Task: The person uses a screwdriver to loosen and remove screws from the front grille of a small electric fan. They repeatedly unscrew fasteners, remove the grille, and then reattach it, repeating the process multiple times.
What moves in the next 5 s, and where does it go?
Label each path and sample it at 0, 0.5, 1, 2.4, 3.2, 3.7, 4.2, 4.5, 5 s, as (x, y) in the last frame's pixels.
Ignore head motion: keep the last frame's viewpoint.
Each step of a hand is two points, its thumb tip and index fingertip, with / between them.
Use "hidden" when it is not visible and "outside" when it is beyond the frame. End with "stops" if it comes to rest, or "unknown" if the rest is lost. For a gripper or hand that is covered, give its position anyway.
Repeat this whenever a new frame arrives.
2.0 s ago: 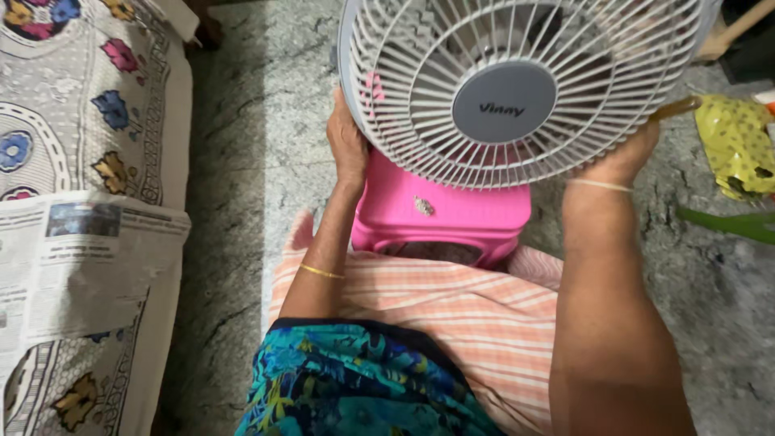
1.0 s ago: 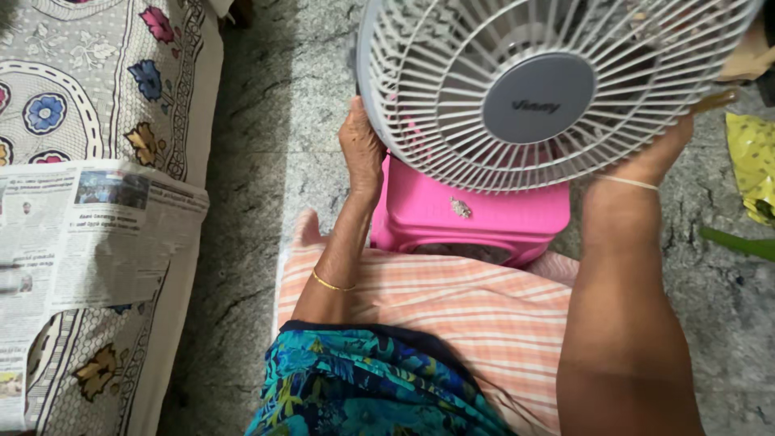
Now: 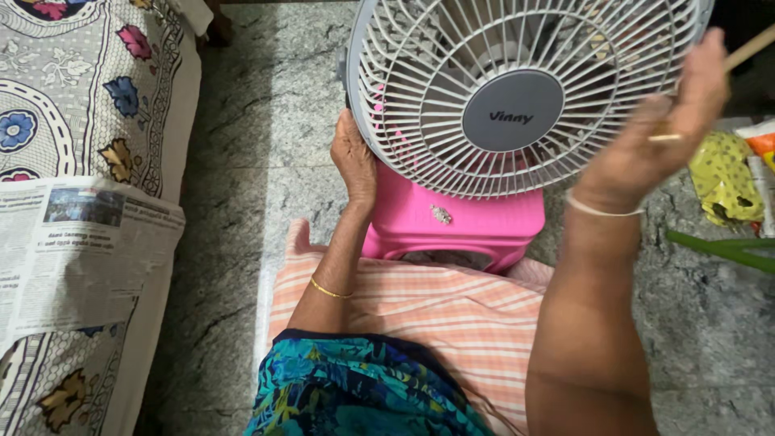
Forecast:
grey Vinay table fan: (521, 70) (528, 60) (532, 66) (520, 51) (519, 60) (525, 68) (523, 69) (514, 75) (519, 77)
amber-handled screwdriver: (668, 133) (441, 177) (573, 90) (372, 164) (580, 85) (613, 80) (629, 88) (577, 85) (623, 106)
left hand: (346, 116)/(364, 113) (343, 114)/(370, 119) (354, 110)/(365, 98) (343, 104)/(363, 106) (341, 106)/(354, 92) (343, 107)/(364, 106) stops
right hand: (646, 102)/(679, 51) (460, 131)/(439, 108) (579, 26)/outside (371, 118)/(351, 92) (571, 104)/(540, 78) (570, 71)/(583, 70) (584, 78)/(601, 71) (546, 76)/(562, 68) (582, 73)/(597, 70)

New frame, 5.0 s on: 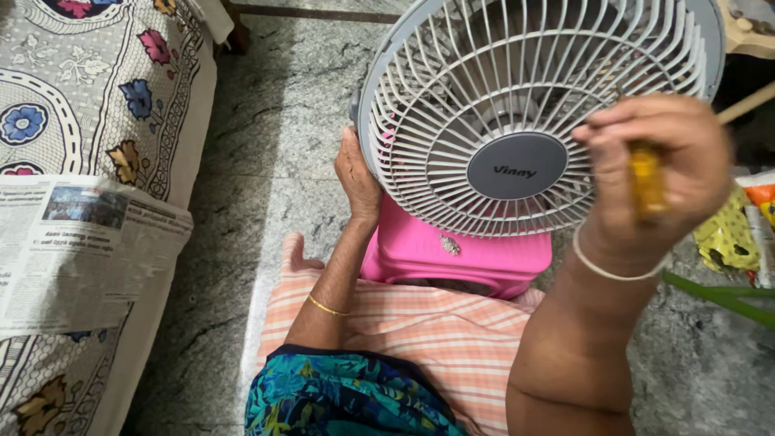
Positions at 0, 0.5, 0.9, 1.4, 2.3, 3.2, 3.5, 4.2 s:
amber-handled screwdriver: (642, 163) (428, 182) (487, 166) (751, 119) (739, 121) outside (651, 163) (691, 167)
left hand: (346, 132)/(374, 131) (347, 134)/(372, 130) (349, 134)/(371, 129) (351, 128)/(348, 92) (417, 130)/(370, 84) (426, 119)/(360, 67) (436, 116)/(365, 62) (430, 120)/(362, 67)
right hand: (603, 128)/(617, 126) (432, 127)/(419, 129) (493, 94)/(477, 111) (740, 70)/(731, 66) (726, 83)/(717, 86) (774, 121)/(772, 87) (644, 150)/(641, 149) (647, 157)/(672, 158)

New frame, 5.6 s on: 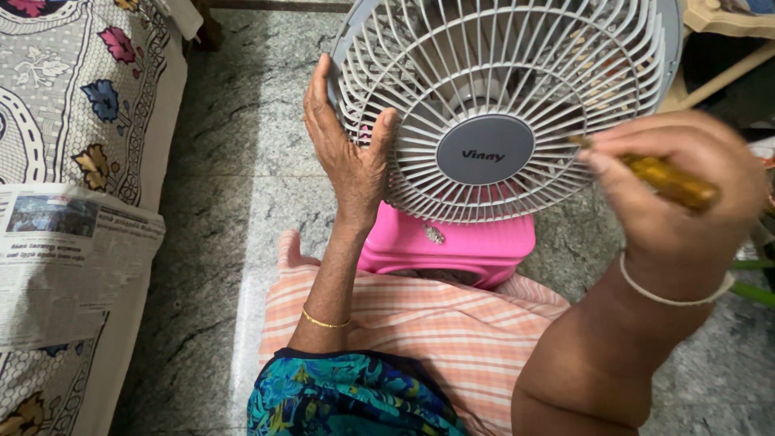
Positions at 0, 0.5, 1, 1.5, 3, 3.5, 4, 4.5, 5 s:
amber-handled screwdriver: (636, 165) (667, 169) (630, 157) (648, 172) (595, 179) (583, 189) (578, 223) (595, 212) (586, 234)
right hand: (586, 149)/(610, 147) (606, 145)/(628, 149) (582, 146)/(599, 147) (608, 157)/(626, 154) (572, 177)/(584, 170) (562, 185)/(569, 174) (551, 201)/(567, 209) (566, 193)/(573, 196) (554, 210)/(563, 215)

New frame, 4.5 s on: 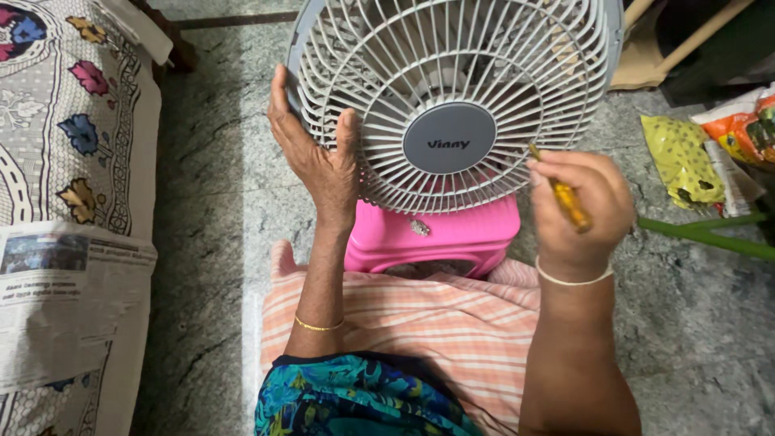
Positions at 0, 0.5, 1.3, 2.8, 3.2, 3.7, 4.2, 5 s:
grey Vinay table fan: (454, 90) (453, 102) (454, 111) (454, 108) (456, 106) (453, 109) (450, 110) (464, 103)
amber-handled screwdriver: (557, 185) (551, 208) (521, 215) (566, 191) (565, 174) (545, 188) (577, 209) (531, 208)
left hand: (353, 112)/(281, 79) (356, 114)/(283, 82) (356, 117)/(284, 83) (357, 117)/(284, 83) (356, 118)/(283, 82) (357, 119)/(285, 87) (357, 121)/(286, 88) (349, 137)/(278, 96)
right hand: (528, 170)/(535, 172) (519, 188)/(527, 192) (505, 200)/(512, 202) (542, 176)/(555, 178) (558, 168)/(561, 162) (531, 175)/(538, 179) (555, 198)/(558, 194) (508, 204)/(509, 199)

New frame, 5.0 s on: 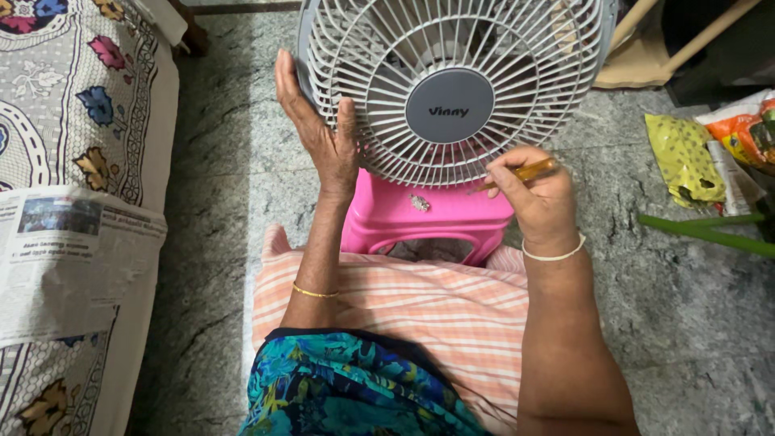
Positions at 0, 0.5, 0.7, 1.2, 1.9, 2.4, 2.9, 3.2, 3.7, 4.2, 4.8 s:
grey Vinay table fan: (453, 67) (447, 107) stops
amber-handled screwdriver: (515, 176) (518, 174) (511, 178) (508, 175) (535, 165) (495, 165) (488, 174) (473, 176) stops
small greyish crumpled clump: (420, 203) (420, 203) hidden hidden hidden hidden hidden hidden hidden (420, 183) (433, 200)
left hand: (349, 99)/(287, 59) (439, 236)/(442, 221) (425, 234)/(444, 213) (430, 205)/(439, 186) (435, 192)/(448, 193) (344, 154)/(358, 146) (380, 165)/(392, 155) (386, 168)/(397, 154) (386, 172)/(398, 152) (417, 182)/(430, 161) (431, 190)/(444, 181)
right hand: (494, 172)/(495, 168) (498, 168)/(500, 169) (489, 173)/(493, 173) (487, 170)/(486, 173) (534, 153)/(532, 154) (481, 157)/(487, 157) (467, 163)/(475, 164) (458, 173)/(462, 171) (461, 169)/(467, 167) (468, 173)/(468, 176) (462, 175)/(467, 177)

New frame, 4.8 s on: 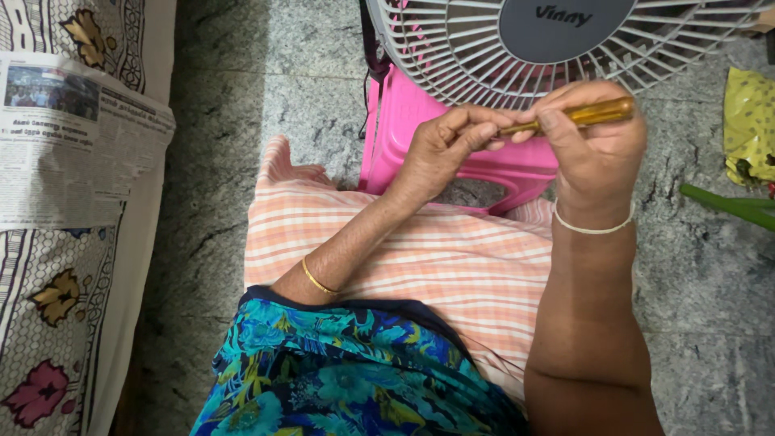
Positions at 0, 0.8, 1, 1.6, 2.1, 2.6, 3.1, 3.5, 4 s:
amber-handled screwdriver: (557, 119) (585, 109) (553, 105) (517, 129) (574, 110) (541, 109) (551, 116) (532, 113) (528, 108)
small greyish crumpled clump: (494, 139) (503, 166) (497, 162) (478, 149) (478, 142) stops
left hand: (490, 126)/(508, 116) (511, 167)/(523, 165) (500, 157)/(515, 157) (480, 136)/(479, 102) (474, 132)/(487, 117) (477, 131)/(485, 109) stops
right hand: (548, 111)/(553, 116) (576, 98)/(580, 94) (539, 107)/(544, 101) (503, 131)/(509, 118) (564, 105)/(574, 98) (524, 103)/(530, 99) (535, 109)/(543, 106) (514, 110)/(521, 102) (507, 95)/(517, 98)

